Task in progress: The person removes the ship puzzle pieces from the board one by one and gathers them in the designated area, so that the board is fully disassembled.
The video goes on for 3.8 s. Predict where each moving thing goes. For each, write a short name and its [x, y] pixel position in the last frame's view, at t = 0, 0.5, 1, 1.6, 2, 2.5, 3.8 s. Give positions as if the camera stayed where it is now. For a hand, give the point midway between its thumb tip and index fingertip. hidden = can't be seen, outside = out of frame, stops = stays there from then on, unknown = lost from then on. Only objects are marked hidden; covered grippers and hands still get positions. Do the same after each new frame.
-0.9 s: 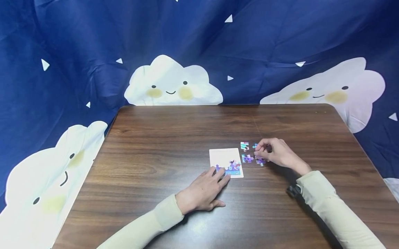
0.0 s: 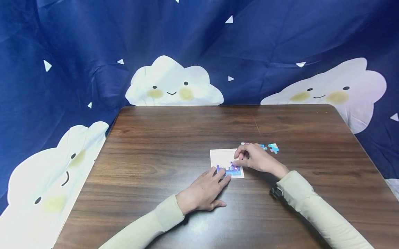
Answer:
purple and pink edge puzzle piece: [234, 163] [236, 162] [236, 162] [236, 162] [235, 162] [245, 161] [274, 157]
right hand: [240, 161] [240, 163] [239, 164] [240, 164] [239, 161] [248, 157] [277, 155]

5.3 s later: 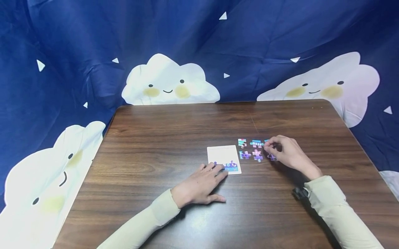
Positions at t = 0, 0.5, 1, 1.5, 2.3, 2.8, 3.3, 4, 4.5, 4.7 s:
turquoise and purple corner puzzle piece: [216, 165] [216, 165] [216, 165] [216, 165] [216, 167] [217, 168] [224, 162] [243, 159] [247, 167] [246, 168]
left hand: [232, 186] [230, 193] [230, 196] stops
right hand: [269, 148] [247, 149] [228, 156] [222, 160] [222, 161] [220, 163] [228, 156] [248, 157] [252, 163] [251, 165]

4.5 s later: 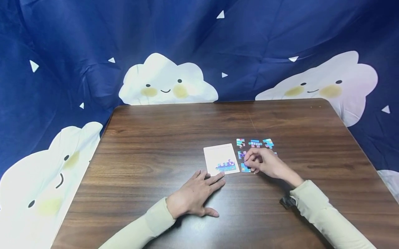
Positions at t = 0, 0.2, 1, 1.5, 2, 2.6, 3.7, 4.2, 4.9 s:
right hand: [251, 163] [250, 165] [248, 164] [236, 156] [226, 157] [225, 162] [226, 164] stops

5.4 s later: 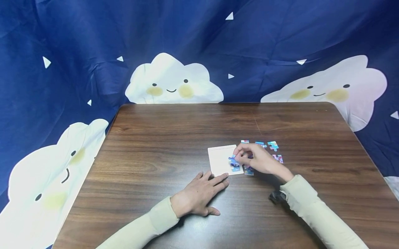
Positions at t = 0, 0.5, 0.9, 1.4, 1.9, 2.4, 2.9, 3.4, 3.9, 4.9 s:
blue ship-hull edge puzzle piece: [235, 160] [256, 163] [261, 168] [263, 170] stops
right hand: [240, 158] [260, 161] [267, 165] [267, 169] [264, 166] [248, 162] [241, 161] [239, 165] [239, 166] [237, 164]

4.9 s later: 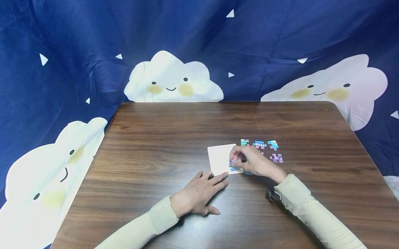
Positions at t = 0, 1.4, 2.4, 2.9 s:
blue and violet corner puzzle piece: [234, 165] [245, 159] [276, 164] [279, 169]
right hand: [237, 163] [246, 158] [277, 161] [282, 165]

